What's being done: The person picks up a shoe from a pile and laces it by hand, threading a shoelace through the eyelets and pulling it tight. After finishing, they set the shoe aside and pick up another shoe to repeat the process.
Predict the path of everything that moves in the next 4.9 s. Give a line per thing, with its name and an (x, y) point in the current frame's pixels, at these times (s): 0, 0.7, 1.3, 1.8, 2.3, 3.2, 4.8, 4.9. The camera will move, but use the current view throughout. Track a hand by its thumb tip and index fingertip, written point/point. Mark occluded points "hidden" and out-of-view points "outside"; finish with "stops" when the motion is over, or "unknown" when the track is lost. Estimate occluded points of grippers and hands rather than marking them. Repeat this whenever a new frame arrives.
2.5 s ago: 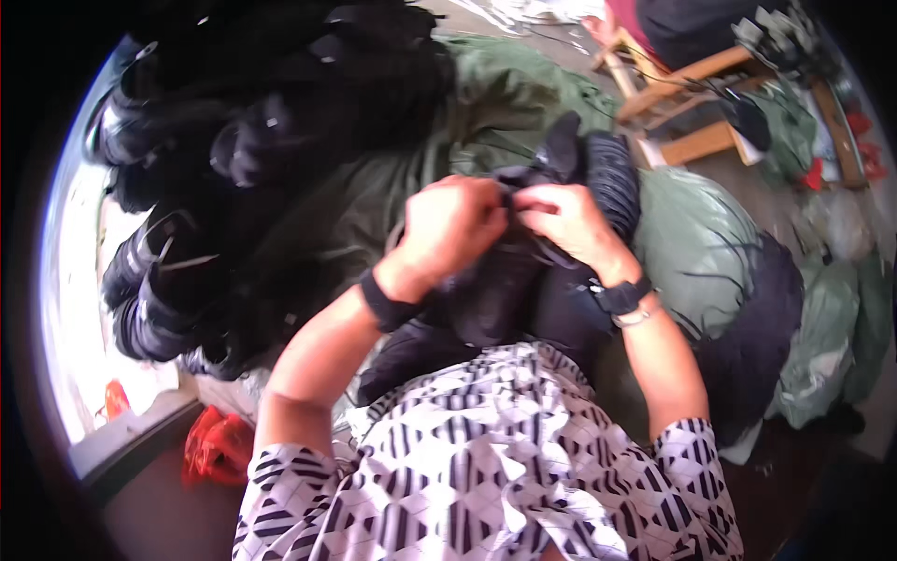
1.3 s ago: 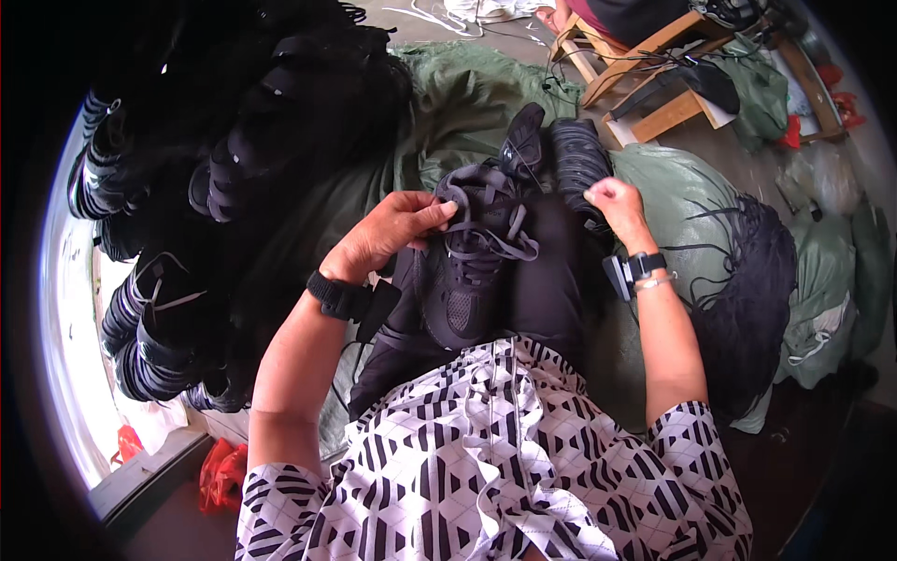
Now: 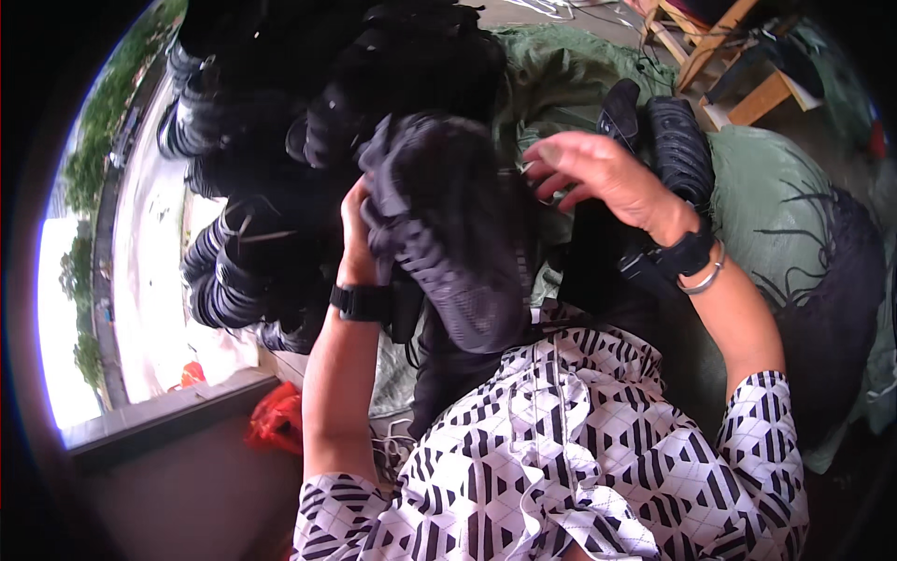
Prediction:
laced black shoe upper: (446, 231) (435, 281) (436, 257) (454, 256) stops
stack of black shoe uppers: hidden (591, 158) (587, 80) (615, 58) (524, 156) (399, 112) (398, 148) (406, 136)
white tie string: hidden (522, 191) (606, 97) (733, 95) (590, 137) (702, 193) hidden hidden
left hand: (383, 170)/(408, 164) (361, 261)/(372, 246) (373, 222)/(385, 195) (429, 161)/(409, 127) (453, 119)/(434, 57) (317, 160)/(336, 145) (323, 136)/(358, 106) (330, 159)/(343, 132)
right hand: (548, 147)/(529, 158) (578, 198)/(565, 184) (625, 66)/(620, 70) (737, 31)/outside (574, 122)/(536, 66) (847, 202)/(846, 200) (481, 59)/(459, 60) (485, 87)/(462, 66)

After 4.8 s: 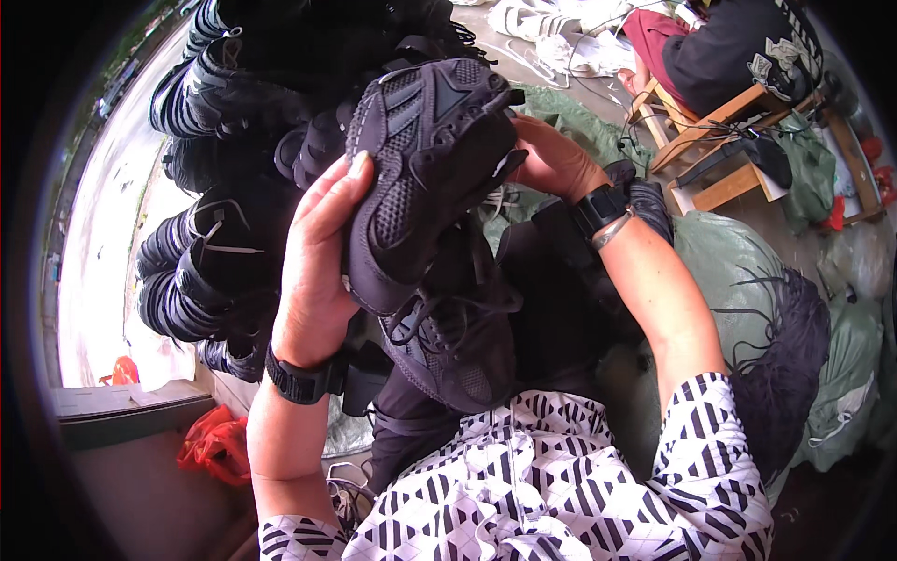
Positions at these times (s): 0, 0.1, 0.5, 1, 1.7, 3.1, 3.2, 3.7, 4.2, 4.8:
laced black shoe upper: (451, 330) (451, 330) (430, 308) hidden hidden hidden hidden hidden hidden hidden
stack of black shoe uppers: (413, 196) (422, 186) (299, 166) (299, 166) hidden hidden hidden hidden hidden hidden
black shoe upper with grey logo: (448, 133) (462, 129) (600, 238) (466, 294) (479, 296) (486, 284) stops
dark grey shoelace: hidden hidden hidden hidden hidden (520, 388) (519, 383) (553, 433) (499, 346) (525, 383)
left hand: (358, 168)/(396, 145) (357, 195)/(372, 167) (428, 269)/(406, 191) (362, 252)/(368, 218) (491, 277)/(493, 205) (452, 361)/(461, 323) (480, 394)/(495, 356) (527, 448)/(531, 432) (334, 346)/(338, 352) (510, 391)/(507, 377)
right hand: (506, 124)/(481, 118) (499, 152)/(482, 125) (572, 195)/(566, 170) (500, 192)/(496, 183) (541, 235)/(546, 231) (551, 387)/(550, 381) (549, 389)/(547, 383) (586, 421)/(580, 400) (707, 316)/(702, 304) (531, 383)/(508, 315)

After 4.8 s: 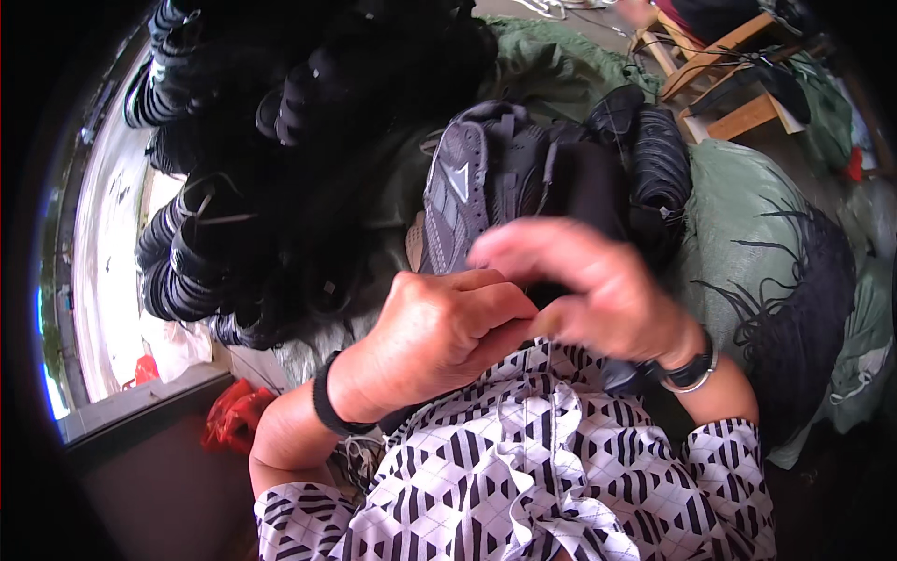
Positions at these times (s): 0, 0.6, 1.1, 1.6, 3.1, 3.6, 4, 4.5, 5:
black shoe upper with grey logo: (484, 182) (487, 184) (490, 210) (496, 206) (492, 203) (484, 220) stops
dark grey shoelace: (535, 320) (535, 263) (540, 217) (528, 229) (509, 233) (525, 238) (469, 244) (501, 242) (472, 229)
left hand: (519, 331)/(515, 314) (507, 308)/(522, 289) (481, 233)/(463, 220) (489, 215)/(459, 210) (487, 236)/(488, 230) (391, 165)/(416, 172) (157, 234)/(158, 235) (137, 234)/(136, 224) (162, 237)/(170, 221)
right hand: (541, 319)/(510, 241) (606, 153)/(595, 153) (563, 147)/(548, 148) (539, 223)/(546, 217) (519, 228)/(521, 224) (592, 287)/(595, 285) (823, 248)/(816, 252) (877, 315)/(873, 296) (749, 201)/(735, 182)

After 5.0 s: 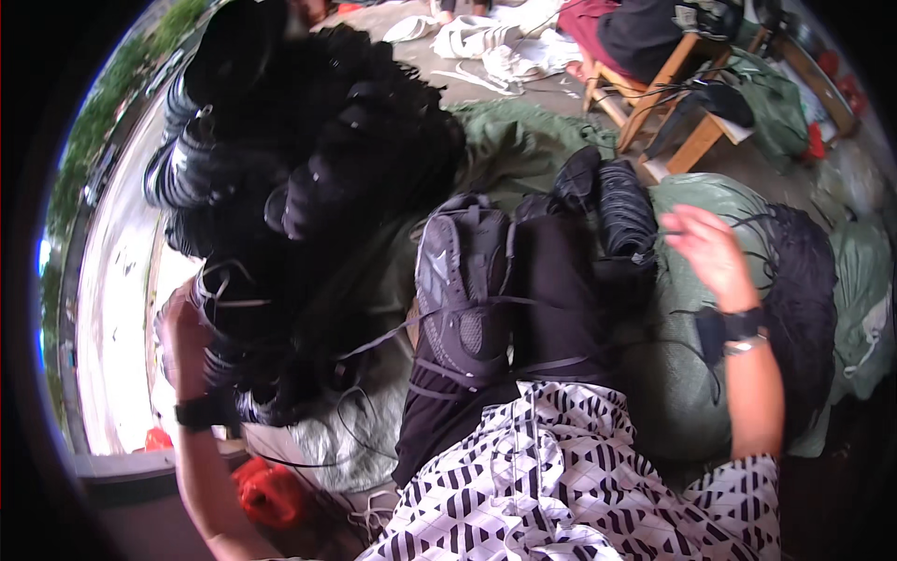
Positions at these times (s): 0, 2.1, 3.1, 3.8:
dark grey shoelace: (455, 306) (495, 314) stops
left hand: (177, 317)/(183, 303) (484, 291)/(480, 295) (481, 298)/(482, 290) (490, 295)/(483, 293)
right hand: (693, 218)/(677, 206) (509, 313)/(510, 309) (496, 317)/(497, 323) (502, 317)/(505, 327)

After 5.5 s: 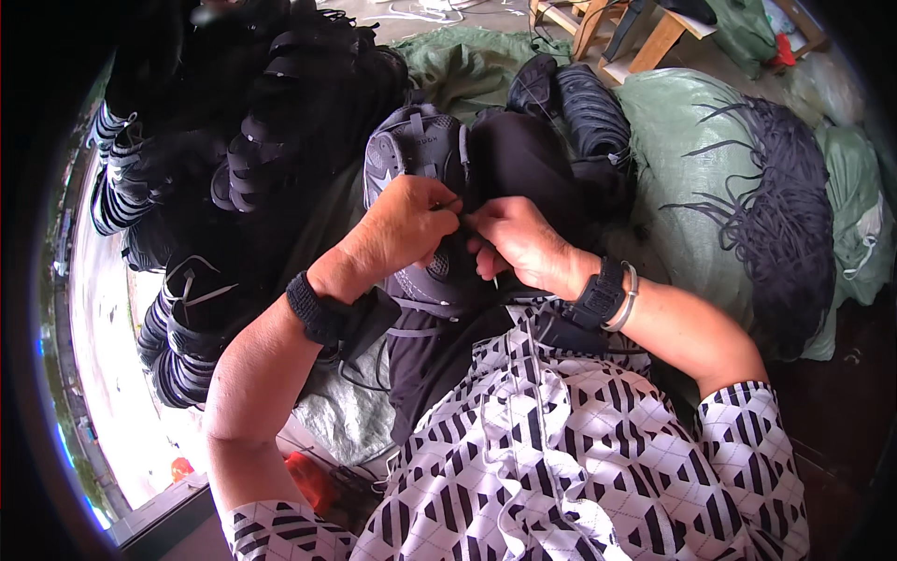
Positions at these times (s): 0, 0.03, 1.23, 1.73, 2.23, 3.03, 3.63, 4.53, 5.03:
black shoe upper with grey logo: (423, 208) (423, 210) (383, 232) (391, 221) (401, 214) (406, 213) (401, 216) (398, 212) (409, 212)
dark grey shoelace: (464, 220) (464, 221) (425, 246) (423, 257) (445, 247) (438, 245) (421, 235) (452, 219) (451, 203)
left hand: (451, 222)/(457, 214) (451, 224)/(456, 215) (419, 260)/(389, 241) (394, 258)/(373, 254) (412, 250)/(392, 251) (378, 226)/(380, 222) (367, 215)/(376, 210) (378, 191)/(390, 216) (441, 211)/(436, 213)
right hand: (468, 217)/(469, 229) (469, 219)/(468, 231) (442, 210)/(431, 220) (435, 215)/(408, 219) (416, 227)/(401, 215) (420, 230)/(396, 206) (436, 223)/(425, 234) (499, 190)/(489, 215) (450, 155)/(436, 139)

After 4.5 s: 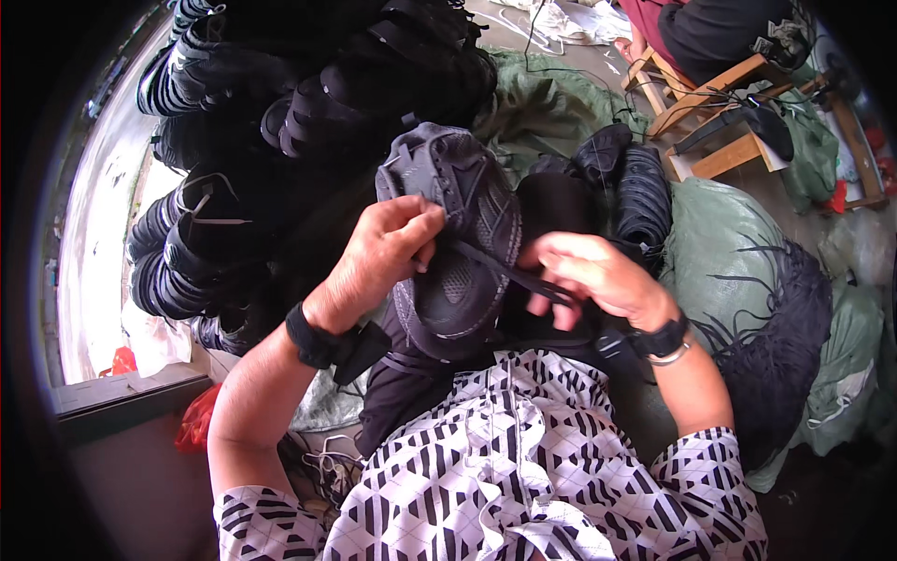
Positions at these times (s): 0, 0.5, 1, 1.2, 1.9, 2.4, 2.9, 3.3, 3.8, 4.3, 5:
black shoe upper with grey logo: (451, 238) (461, 242) (473, 244) (470, 240) (476, 234) (475, 244) stops
dark grey shoelace: (498, 266) (500, 248) (511, 283) (508, 263) (593, 233) (515, 252) (518, 248) (488, 254) (485, 256) (476, 251) (471, 243)
left hand: (442, 211)/(441, 238) (488, 253)/(482, 251) (447, 217)/(460, 226) (476, 231)/(481, 241) (484, 254)/(481, 240) (437, 242)/(443, 212) (449, 256)/(448, 248) (462, 267)/(454, 274) (464, 260)/(454, 270) (463, 258)/(453, 264) (462, 259)/(461, 229)
right hand: (550, 259)/(529, 274) (523, 208)/(517, 188) (532, 214)/(534, 205) (514, 239)/(515, 217) (752, 166)/(741, 162) (560, 221)/(546, 227) (523, 184)/(516, 194) (502, 228)/(491, 248) (492, 229)/(493, 252) (480, 231)/(477, 250) (475, 240)/(472, 239)

